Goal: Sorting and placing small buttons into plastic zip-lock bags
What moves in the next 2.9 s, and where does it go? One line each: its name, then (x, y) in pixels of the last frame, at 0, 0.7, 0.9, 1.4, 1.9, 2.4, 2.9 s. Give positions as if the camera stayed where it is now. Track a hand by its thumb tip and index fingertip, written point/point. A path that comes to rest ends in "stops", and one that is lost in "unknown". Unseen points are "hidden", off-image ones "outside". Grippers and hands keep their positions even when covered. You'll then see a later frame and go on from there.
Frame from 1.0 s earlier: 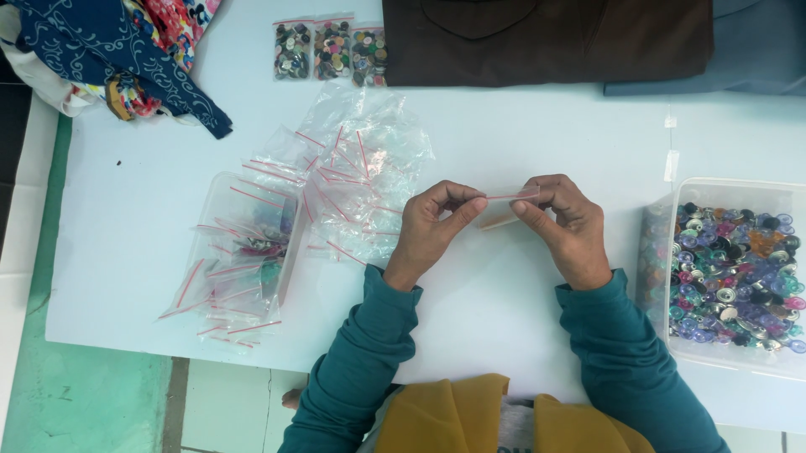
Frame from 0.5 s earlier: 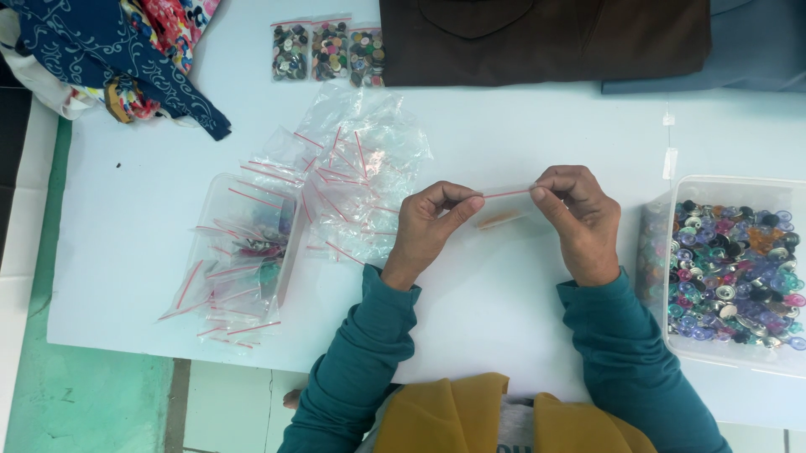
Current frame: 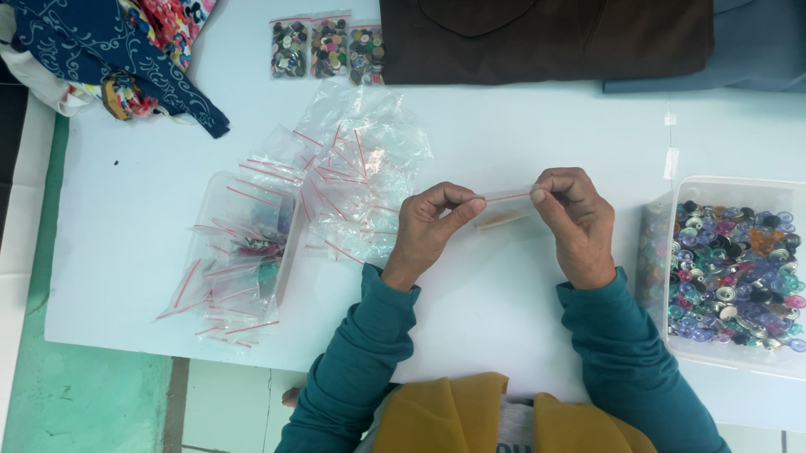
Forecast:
left hand: (480, 204)/(480, 202) (500, 220)/(496, 213) (492, 214)/(490, 209) (491, 214)/(489, 208) (488, 210)/(484, 208) (493, 212)/(490, 213) (482, 202)/(475, 210)
right hand: (536, 191)/(534, 194) (514, 210)/(516, 207) (532, 197)/(533, 196) (490, 227)/(494, 219) (477, 232)/(482, 225) (475, 234)/(481, 227) (497, 216)/(495, 212)

